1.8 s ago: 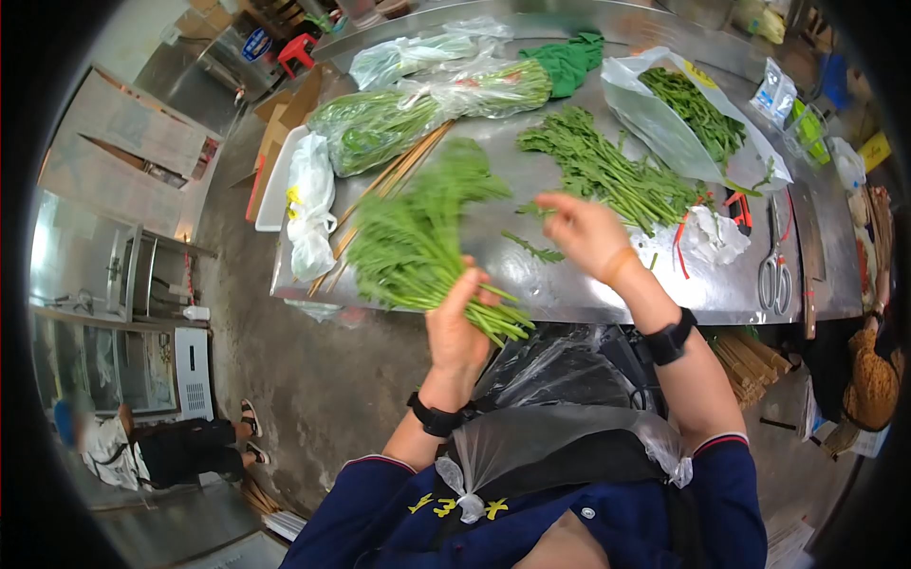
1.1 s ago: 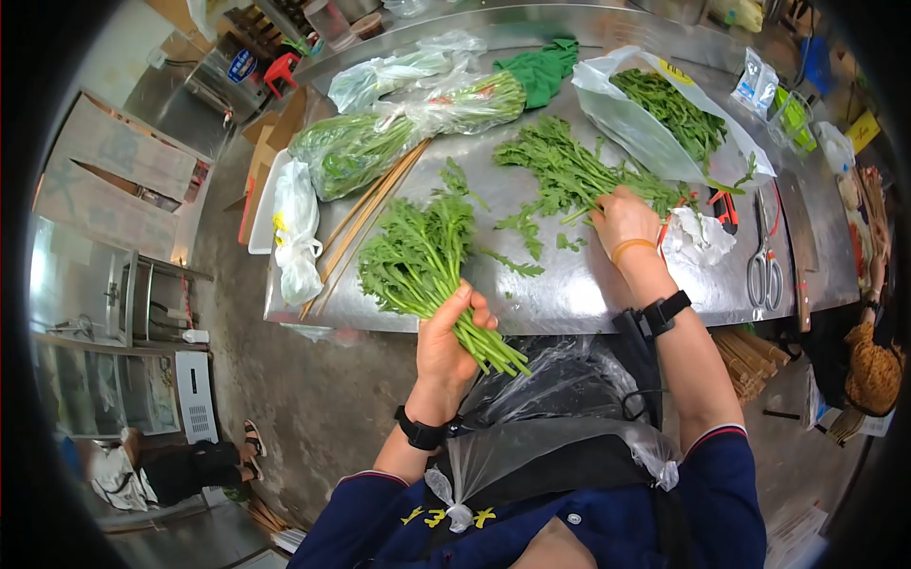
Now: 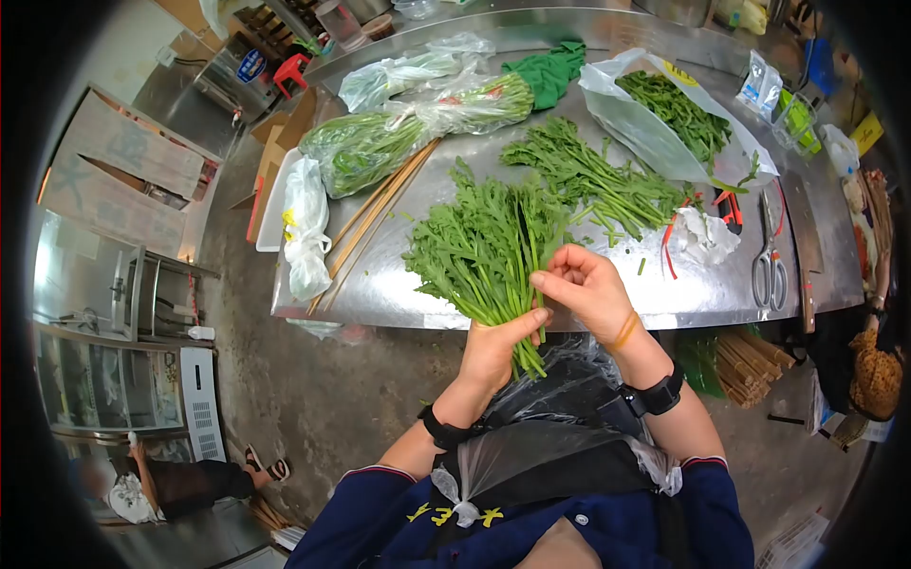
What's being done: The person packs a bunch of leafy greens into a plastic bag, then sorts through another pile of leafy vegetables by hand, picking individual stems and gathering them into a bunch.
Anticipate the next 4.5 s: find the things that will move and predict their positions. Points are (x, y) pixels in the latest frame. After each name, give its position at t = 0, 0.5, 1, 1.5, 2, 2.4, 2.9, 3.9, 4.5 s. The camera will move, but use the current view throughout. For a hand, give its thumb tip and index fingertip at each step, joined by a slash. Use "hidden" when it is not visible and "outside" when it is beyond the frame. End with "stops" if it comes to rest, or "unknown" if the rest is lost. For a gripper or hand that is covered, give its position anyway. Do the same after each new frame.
bunch of leafy greens: (484, 265) (479, 267) (492, 270) (429, 272) (439, 262) (443, 262) (461, 261) (465, 253) (429, 259)
leafy green stem: hidden hidden hidden hidden hidden (607, 139) (530, 200) (494, 251) hidden
left hand: (541, 309)/(536, 289) (534, 311)/(529, 297) (530, 318)/(528, 303) (442, 280)/(451, 275) (477, 287)/(479, 275) (482, 289)/(486, 276) (497, 281)/(502, 270) (503, 278)/(506, 269) (467, 272)/(471, 276)
right hand: (539, 274)/(542, 272) (542, 246)/(555, 227) (569, 188)/(566, 166) (631, 206)/(631, 201) (629, 201)/(628, 198) (639, 182)/(629, 176) (560, 272)/(551, 262) (531, 307)/(528, 296) (625, 197)/(620, 195)

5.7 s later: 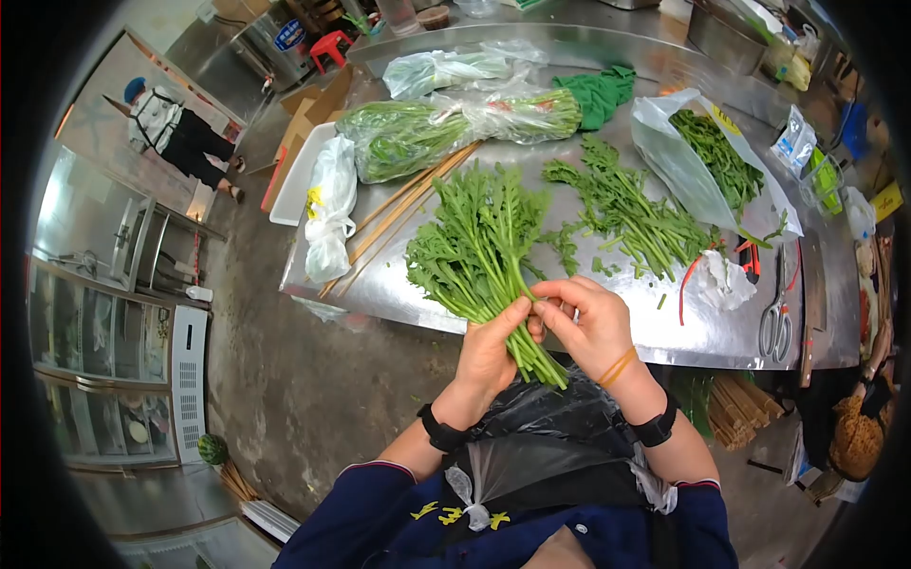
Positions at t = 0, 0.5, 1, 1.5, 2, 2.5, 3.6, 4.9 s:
leafy green stem: hidden hidden (673, 189) (568, 242) (550, 250) (541, 260) hidden hidden
leafy green stem: hidden hidden hidden hidden hidden hidden (649, 198) (513, 267)
left hand: (521, 296)/(525, 289) (489, 288)/(500, 287) (509, 289)/(510, 286) (540, 305)/(542, 293) (543, 311)/(541, 289) (538, 306)/(538, 285) (516, 295)/(525, 269) (528, 303)/(528, 279)
right hand: (547, 303)/(542, 290) (657, 234)/(658, 231) (673, 219)/(672, 212) (574, 277)/(573, 265) (557, 287)/(557, 276) (557, 282)/(562, 281) (654, 244)/(654, 229) (554, 339)/(549, 318)

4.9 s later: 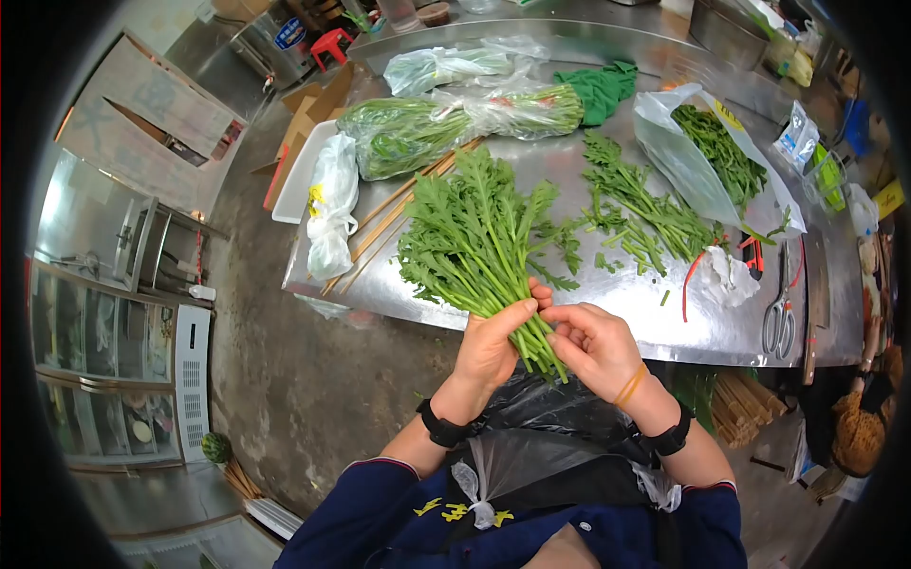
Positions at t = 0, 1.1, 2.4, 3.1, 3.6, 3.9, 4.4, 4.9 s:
bunch of leafy greens: (480, 252) (486, 260) (508, 256) (485, 258) (479, 258) (487, 259) (472, 256) (483, 269)
leafy green stem: hidden (651, 193) (572, 246) (553, 253) (565, 234) (536, 241) (522, 247) (510, 246)
left hand: (530, 299)/(530, 276) (509, 287)/(512, 279) (555, 320)/(551, 302) (536, 323)/(532, 305) (537, 313)/(532, 295) (542, 320)/(541, 297) (524, 295)/(523, 285) (528, 297)/(535, 287)
right hand: (556, 335)/(552, 315) (671, 217)/(667, 221) (567, 265)/(577, 263) (644, 177)/(635, 158) (568, 235)/(565, 239) (541, 225)/(538, 222) (564, 324)/(559, 312) (559, 308)/(549, 293)

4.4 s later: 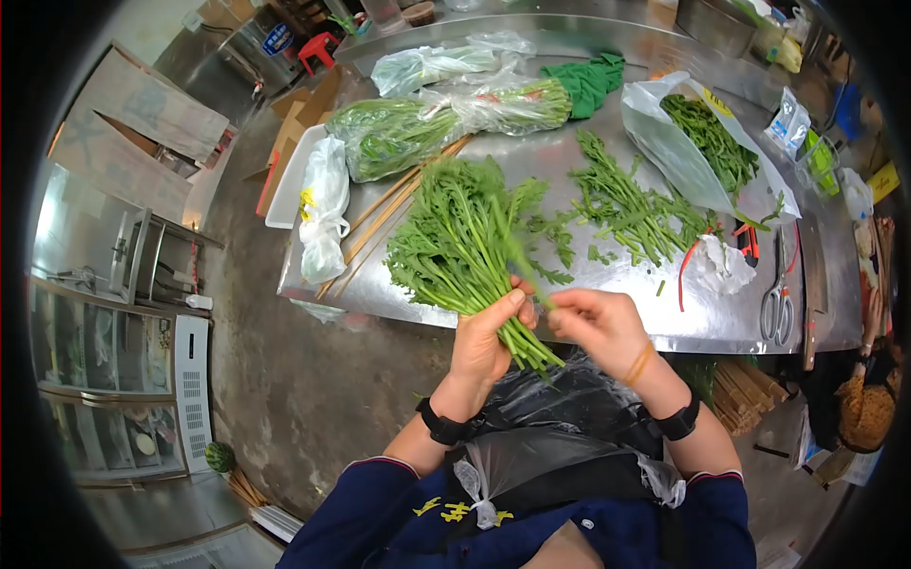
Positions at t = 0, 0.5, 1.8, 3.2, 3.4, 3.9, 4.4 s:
bunch of leafy greens: (463, 253) (474, 266) (487, 244) (472, 252) (478, 254) (496, 258) (489, 253)
leafy green stem: hidden hidden (644, 224) (519, 274) (523, 276) (529, 279) (532, 270)
left hand: (516, 290)/(516, 280) (521, 291)/(527, 281) (536, 305)/(532, 291) (524, 295)/(520, 289) (528, 295)/(526, 288) (531, 299)/(533, 294) (535, 300)/(533, 286)
right hand: (558, 318)/(553, 306) (552, 302)/(542, 287) (667, 236)/(655, 234) (540, 304)/(542, 295) (542, 304)/(542, 295) (546, 294)/(550, 299) (542, 292)/(542, 294)

